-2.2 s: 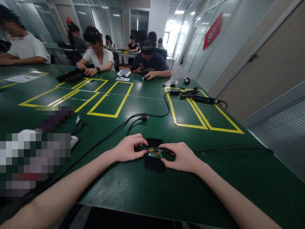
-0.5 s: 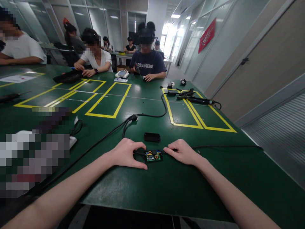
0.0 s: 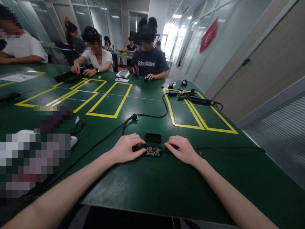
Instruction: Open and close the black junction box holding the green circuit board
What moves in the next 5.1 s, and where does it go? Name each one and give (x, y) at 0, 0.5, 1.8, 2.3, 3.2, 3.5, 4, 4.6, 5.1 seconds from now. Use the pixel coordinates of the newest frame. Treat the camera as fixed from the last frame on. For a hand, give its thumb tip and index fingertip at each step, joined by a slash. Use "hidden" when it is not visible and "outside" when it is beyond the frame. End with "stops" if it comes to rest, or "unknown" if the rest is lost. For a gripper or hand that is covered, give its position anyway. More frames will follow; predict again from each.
black junction box lid: (153, 137) (154, 136) (152, 144) (152, 143) (154, 145) (154, 147) (153, 149) (152, 154) (152, 149)
left hand: (160, 150)/(159, 147) (159, 148)/(160, 150) (161, 149)/(164, 150) (161, 149)/(165, 148) (160, 149)/(164, 149) (160, 149)/(163, 150) (160, 152)/(160, 155) (163, 158)/(164, 152) (164, 152)/(164, 147)
right hand: (179, 143)/(183, 151) (177, 147)/(173, 142) (176, 145)/(169, 139) (176, 147)/(172, 139) (176, 147)/(171, 139) (176, 148)/(173, 144) (177, 154)/(175, 150) (174, 161)/(171, 157) (172, 154)/(164, 146)

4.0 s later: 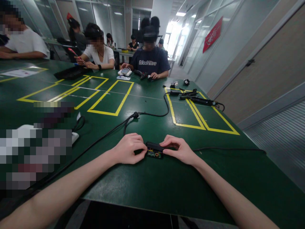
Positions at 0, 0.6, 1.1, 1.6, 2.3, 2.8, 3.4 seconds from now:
black junction box base: (154, 157) (154, 157) (153, 151) (153, 152) (156, 154) (156, 154) (155, 157)
left hand: (160, 150)/(161, 153) (163, 156)/(165, 151) (165, 150)/(164, 145) (166, 153)/(165, 145) (168, 155)/(175, 144) (168, 156)/(175, 145) (172, 159)/(175, 143)
right hand: (177, 152)/(175, 148) (174, 160)/(171, 155) (172, 152)/(164, 144) (171, 154)/(165, 145) (170, 155)/(168, 147) (171, 156)/(170, 149) (172, 155)/(171, 148)

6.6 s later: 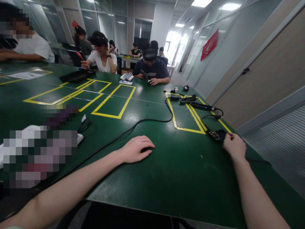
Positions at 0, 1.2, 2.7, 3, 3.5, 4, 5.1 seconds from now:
green circuit board with attached black cord: (215, 135) hidden (156, 151) (156, 152) (156, 150) (156, 144) (157, 154)
black junction box lid: (221, 134) hidden (157, 137) stops
black junction box base: (214, 139) hidden (154, 161) stops
left hand: (166, 151)/(170, 150) (166, 152)/(170, 150) (168, 164)/(169, 144) (168, 162)/(170, 140) (160, 150)/(162, 146) (160, 143)/(160, 144) (161, 153)/(162, 154)

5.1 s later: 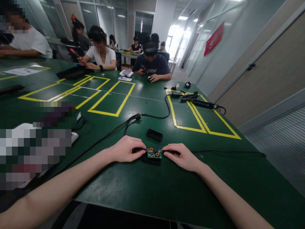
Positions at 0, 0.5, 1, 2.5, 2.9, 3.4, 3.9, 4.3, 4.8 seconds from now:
black junction box lid: (154, 135) (154, 135) (154, 135) (154, 135) (154, 135) (154, 135) (153, 142) (154, 143) (153, 149)
black junction box base: (151, 160) (151, 160) (151, 160) (152, 154) (151, 153) (151, 155) (151, 155) (151, 155) (153, 158)
left hand: (159, 152)/(160, 153) (158, 153)/(159, 155) (156, 151)/(157, 152) (158, 147)/(158, 150) (159, 148)/(158, 151) (162, 149)/(164, 139) (163, 157)/(166, 144) (163, 157)/(165, 148) (163, 157)/(170, 143)
right hand: (177, 153)/(174, 154) (177, 155)/(174, 157) (177, 155)/(173, 155) (174, 155)/(173, 151) (176, 151)/(175, 154) (178, 140)/(175, 133) (175, 145)/(173, 145) (175, 146)/(170, 137) (177, 153)/(171, 148)

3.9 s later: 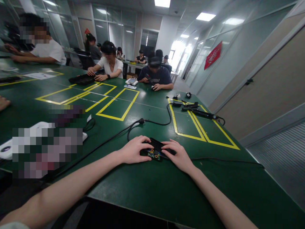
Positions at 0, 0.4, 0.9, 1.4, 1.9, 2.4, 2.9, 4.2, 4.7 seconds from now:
black junction box lid: (157, 145) (157, 146) (157, 152) (156, 154) (155, 154) (155, 156) (156, 153) (154, 151) (157, 152)
left hand: (164, 161)/(168, 149) (164, 162)/(167, 153) (165, 161)/(172, 148) (164, 160)/(168, 154) (164, 160)/(170, 154) (164, 161)/(168, 155) (162, 159)/(168, 152) (172, 160)/(171, 149) (170, 157)/(167, 149)
right hand: (177, 150)/(175, 151) (176, 151)/(172, 142) (179, 158)/(173, 153) (174, 162)/(170, 156) (173, 162)/(168, 154) (173, 164)/(167, 154) (173, 160)/(169, 152) (175, 159)/(168, 153) (173, 158)/(171, 150)

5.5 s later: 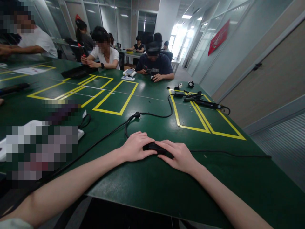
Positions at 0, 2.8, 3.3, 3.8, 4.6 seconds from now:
green circuit board with attached black cord: hidden hidden (227, 133) (220, 134) (159, 152)
black junction box base: (158, 152) hidden (217, 136) (212, 134) hidden
left hand: (172, 152)/(169, 146) (168, 151)/(169, 149) (168, 152)/(169, 151) (169, 152)/(169, 153) (169, 158)/(172, 148)

